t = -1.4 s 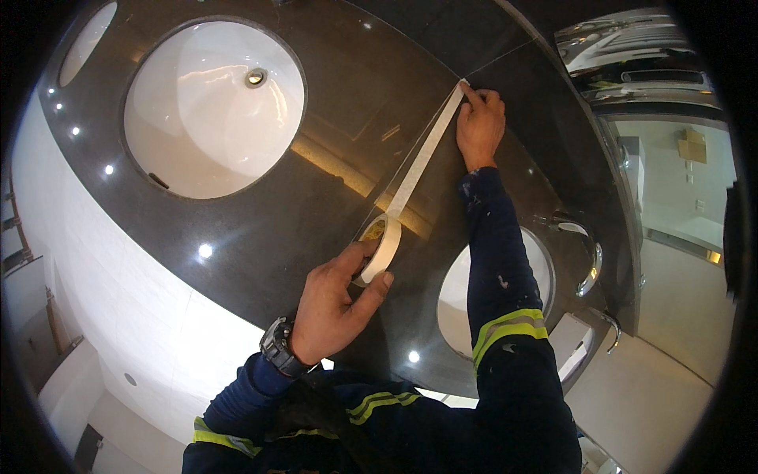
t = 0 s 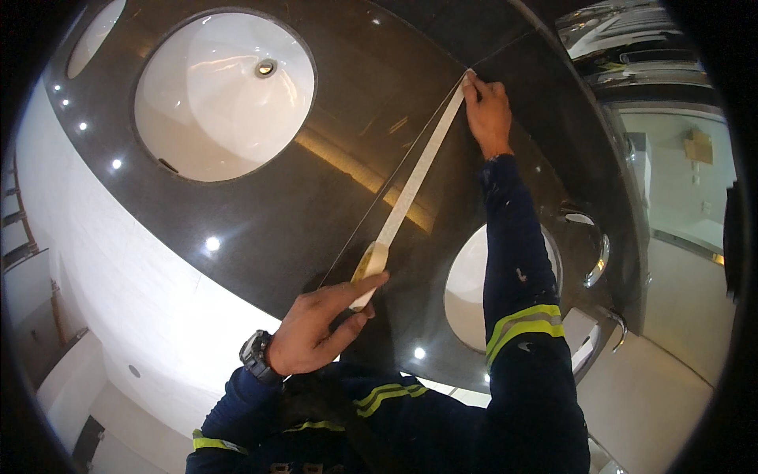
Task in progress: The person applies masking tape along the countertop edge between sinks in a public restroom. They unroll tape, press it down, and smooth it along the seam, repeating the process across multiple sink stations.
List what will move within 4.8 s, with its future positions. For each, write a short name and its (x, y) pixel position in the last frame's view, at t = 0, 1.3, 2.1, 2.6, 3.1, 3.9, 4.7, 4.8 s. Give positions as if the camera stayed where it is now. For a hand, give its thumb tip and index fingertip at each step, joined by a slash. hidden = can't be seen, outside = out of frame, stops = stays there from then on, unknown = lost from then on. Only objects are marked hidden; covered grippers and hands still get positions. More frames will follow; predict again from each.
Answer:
roll of masking tape: (368, 276) (307, 342) (304, 338) (305, 344) (306, 342) (309, 349) (291, 354) (295, 352)
left hand: (357, 308)/(378, 274) (312, 347)/(318, 315) (303, 343)/(314, 314) (309, 353)/(316, 319) (307, 345)/(316, 311) (309, 351)/(322, 324) (290, 359)/(309, 354) (293, 359)/(313, 353)
right hand: (467, 83)/(471, 74) (462, 86)/(470, 74) (464, 85)/(471, 75) (462, 89)/(471, 77) (471, 98)/(469, 78) (466, 120)/(456, 97) (467, 114)/(457, 95) (468, 114)/(457, 94)

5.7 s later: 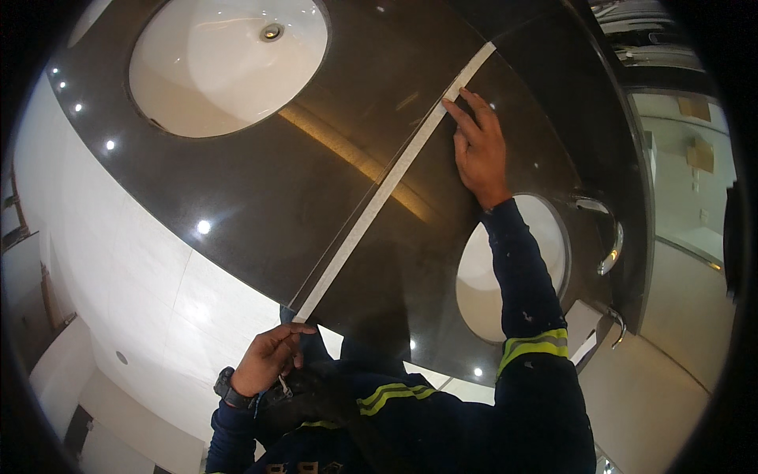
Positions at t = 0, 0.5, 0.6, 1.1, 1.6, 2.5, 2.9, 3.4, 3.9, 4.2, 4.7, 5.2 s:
left hand: (292, 337)/(310, 332) (290, 335)/(309, 330) (290, 334)/(310, 329) (288, 337)/(305, 328) (282, 330)/(299, 323) (280, 328)/(297, 323) (281, 328)/(296, 323) (282, 327)/(297, 321) (288, 335)/(304, 327) (283, 328)/(299, 321) stops
right hand: (461, 132)/(446, 102) (461, 134)/(444, 105) (462, 134)/(444, 106) (465, 129)/(446, 102) (464, 122)/(442, 99) (462, 124)/(441, 100) (463, 127)/(441, 100) (418, 205)/(384, 182) (421, 200)/(385, 177) stops

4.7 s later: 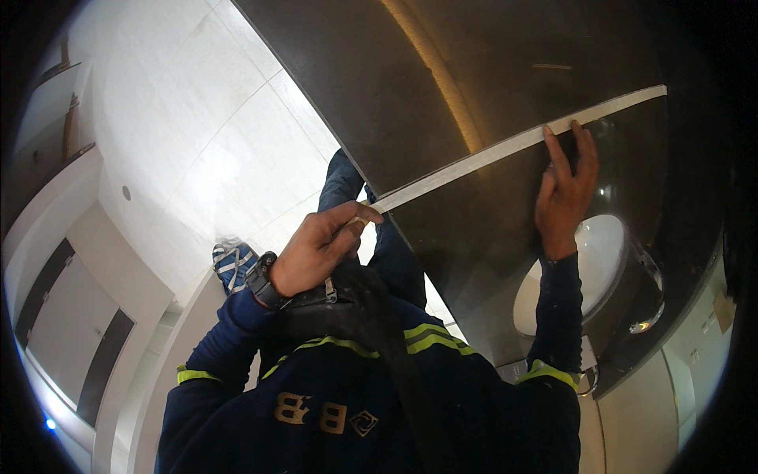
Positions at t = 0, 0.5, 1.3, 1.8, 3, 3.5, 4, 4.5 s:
roll of masking tape: (356, 224) (357, 222) (361, 216) (359, 210) (356, 201) (373, 194) (367, 188) (367, 178)
left hand: (358, 222)/(378, 221) (357, 223)/(378, 220) (365, 213)/(384, 215) (361, 202)/(375, 200) (355, 207)/(374, 194) (405, 156)/(447, 151) (424, 137)/(468, 153) (434, 143)/(486, 158)

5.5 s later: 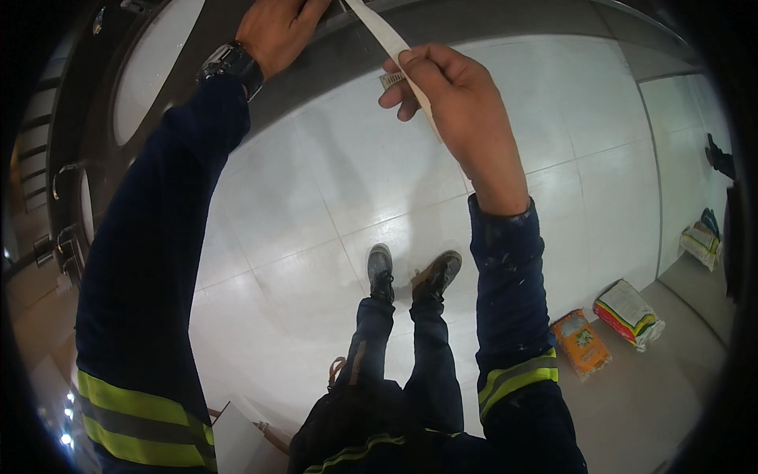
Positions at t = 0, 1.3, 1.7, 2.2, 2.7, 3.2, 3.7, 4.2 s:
roll of masking tape: (411, 95) (386, 67) (374, 59) (377, 73) (378, 60) (384, 85) (387, 86) (383, 63)
left hand: outside (346, 7)/outside (350, 31)/outside (360, 17)/outside (342, 21)/outside (346, 18)/outside (354, 13)/outside (352, 11)/outside
right hand: (406, 59)/(390, 74) (384, 52)/(374, 61) (374, 48)/(361, 54) (373, 46)/(362, 57) (361, 55)/(371, 41) (381, 69)/(388, 49) (374, 73)/(383, 55) (384, 45)/(382, 52)

